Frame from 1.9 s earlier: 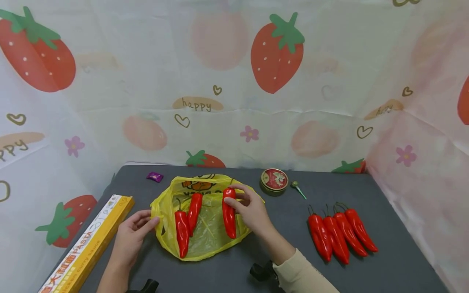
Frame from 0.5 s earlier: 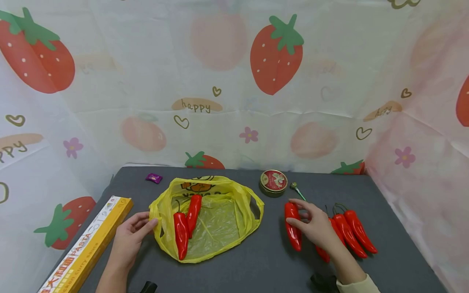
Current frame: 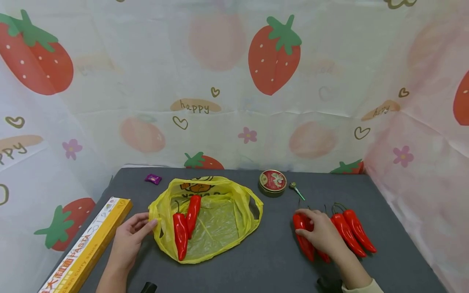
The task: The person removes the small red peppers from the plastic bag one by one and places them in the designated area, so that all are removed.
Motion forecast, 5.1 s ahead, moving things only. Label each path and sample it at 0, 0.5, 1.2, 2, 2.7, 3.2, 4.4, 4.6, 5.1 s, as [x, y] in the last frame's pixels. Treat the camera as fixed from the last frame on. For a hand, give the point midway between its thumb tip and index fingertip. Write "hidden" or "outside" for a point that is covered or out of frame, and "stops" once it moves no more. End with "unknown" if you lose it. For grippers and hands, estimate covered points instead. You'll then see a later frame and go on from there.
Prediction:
small red pepper: [193, 214] [193, 214] [193, 214] [193, 214] [193, 214] [193, 215] [222, 220] [234, 222] [268, 225]
right hand: [288, 216] [289, 219] [278, 203] [228, 194] [196, 195] [191, 197] [215, 199] [227, 200] [257, 205]

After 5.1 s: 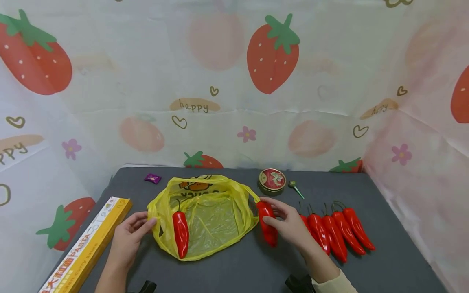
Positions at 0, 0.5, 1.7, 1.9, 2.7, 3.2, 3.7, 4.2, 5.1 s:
small red pepper: [267, 223] [285, 235] [291, 241] stops
small red pepper: [180, 233] [180, 233] [180, 233] [180, 233] [180, 233] [181, 234] [182, 233] [193, 228] [250, 227]
right hand: [257, 203] [271, 215] [266, 214] [254, 213] [191, 205] [178, 214] [178, 216] [187, 211] [241, 207]

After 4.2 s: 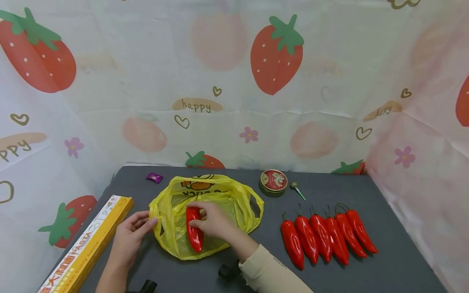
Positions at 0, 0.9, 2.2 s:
small red pepper: [194, 228] [251, 228] [279, 239]
right hand: [188, 211] [243, 207] [278, 207]

